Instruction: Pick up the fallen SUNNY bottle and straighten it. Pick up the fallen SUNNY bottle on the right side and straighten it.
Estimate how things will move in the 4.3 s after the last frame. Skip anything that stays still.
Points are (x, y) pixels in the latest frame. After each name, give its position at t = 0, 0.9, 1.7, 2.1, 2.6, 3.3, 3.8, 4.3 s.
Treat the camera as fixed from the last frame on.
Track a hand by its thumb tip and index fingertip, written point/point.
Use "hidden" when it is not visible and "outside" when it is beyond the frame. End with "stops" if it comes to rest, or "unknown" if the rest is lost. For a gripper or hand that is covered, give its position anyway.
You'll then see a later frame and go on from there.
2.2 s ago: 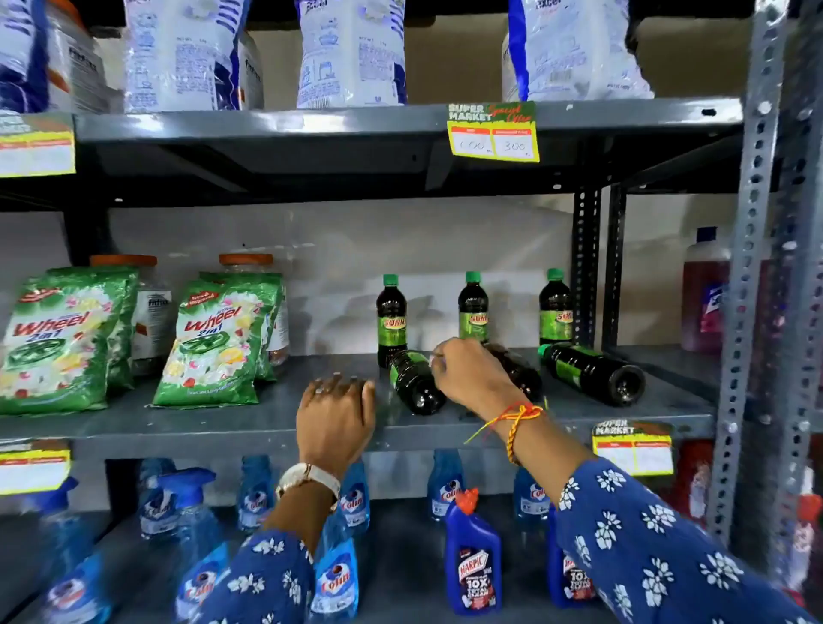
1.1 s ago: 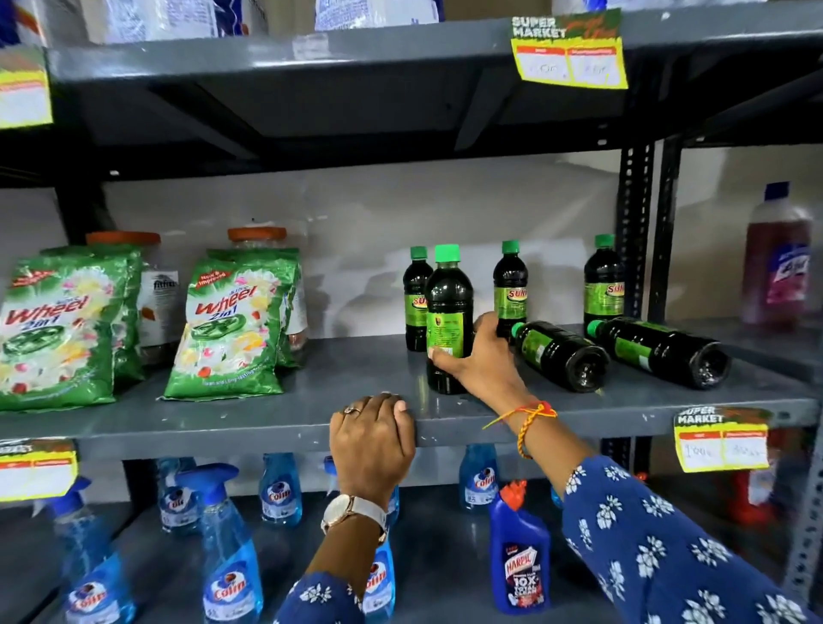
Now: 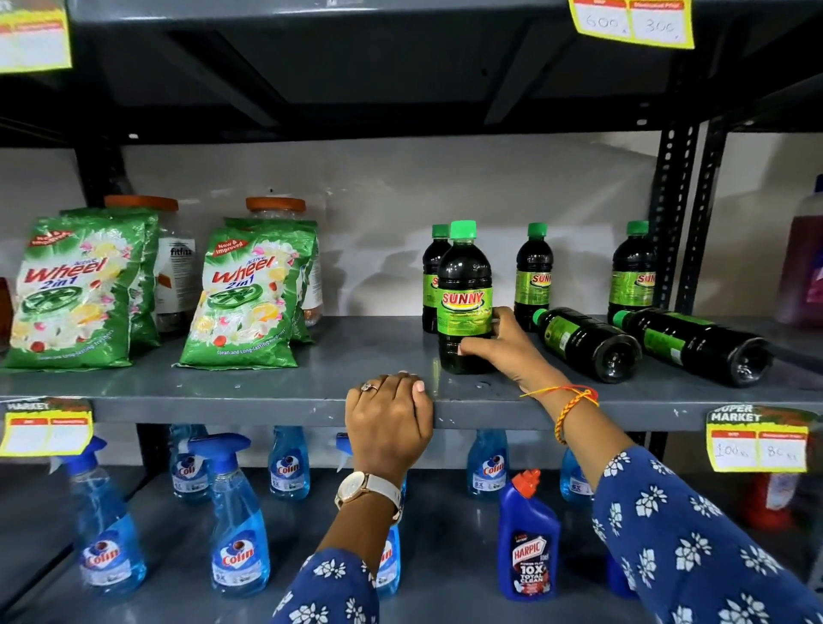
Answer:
dark SUNNY bottle with green cap: (588, 344) (588, 344) (588, 344) (573, 329) (594, 297) (585, 297) (578, 297) (577, 297)
left hand: (413, 380)/(413, 387) (410, 383)/(410, 397) (515, 391)/(503, 372) (561, 374)/(545, 404) (561, 373)/(548, 399) stops
right hand: (453, 348)/(478, 318) (449, 368)/(469, 337) (584, 290)/(605, 293) (579, 330)/(578, 317) (572, 324)/(604, 307) (560, 342)/(595, 308) (567, 342)/(567, 322) (563, 342)/(573, 320)

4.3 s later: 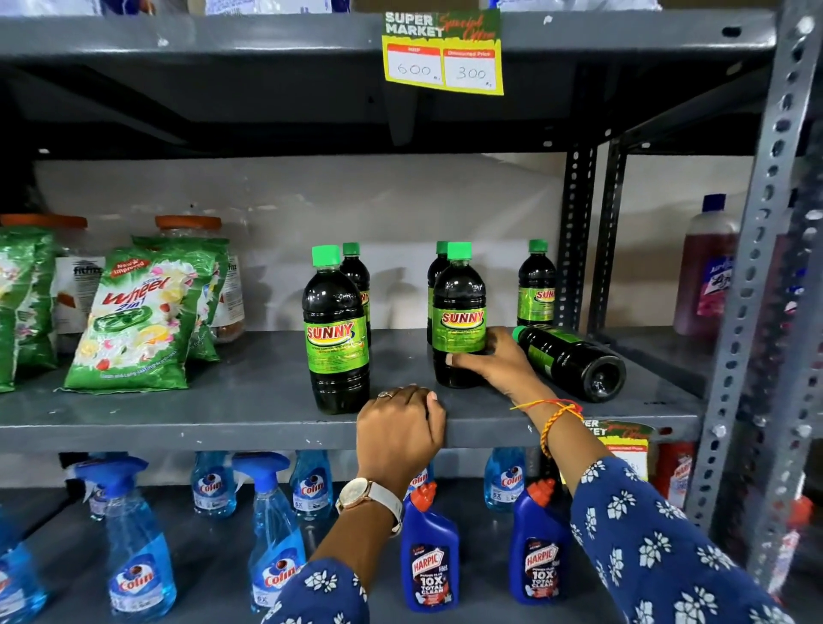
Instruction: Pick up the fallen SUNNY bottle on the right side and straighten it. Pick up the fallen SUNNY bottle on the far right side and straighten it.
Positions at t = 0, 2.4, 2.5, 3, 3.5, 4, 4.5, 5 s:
dark SUNNY bottle with green cap: (459, 316) (470, 330) stops
dark SUNNY bottle with green cap: (568, 362) (553, 355) (563, 354) (599, 319) (586, 316) (582, 317) (576, 316) (584, 320)
left hand: (427, 394)/(423, 415) (561, 401)/(551, 424) stops
right hand: (441, 361)/(463, 337) (545, 340)/(555, 344) (545, 341)/(549, 342) (570, 337)/(580, 329) (567, 346)/(582, 332) (556, 353)/(586, 331) (562, 354)/(579, 329) (566, 362)/(578, 334)

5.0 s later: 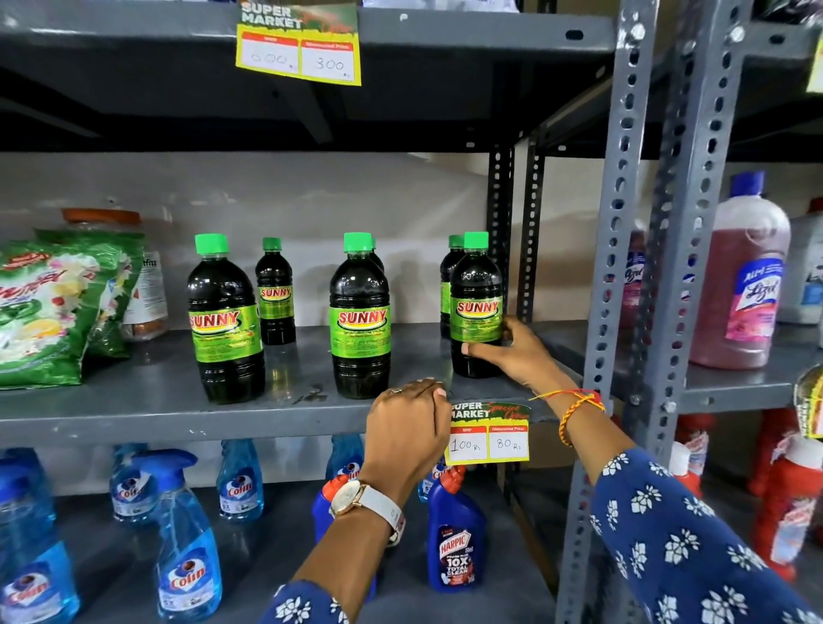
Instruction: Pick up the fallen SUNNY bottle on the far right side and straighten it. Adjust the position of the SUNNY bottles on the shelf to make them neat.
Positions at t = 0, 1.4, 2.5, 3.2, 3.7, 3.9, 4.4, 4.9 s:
dark SUNNY bottle with green cap: (476, 308) (486, 314) stops
left hand: (436, 387)/(439, 405) (233, 336)/(158, 337) (258, 361)/(209, 369) (373, 332)/(299, 294) (393, 363)/(339, 352) (392, 364)/(338, 350) (394, 363)/(338, 351) (397, 368)/(337, 359)
right hand: (460, 348)/(478, 322) (334, 349)/(399, 304) (336, 383)/(355, 356) (473, 321)/(511, 286) (467, 380)/(468, 348) (468, 380)/(468, 348) (466, 381)/(468, 351) (470, 368)/(478, 339)

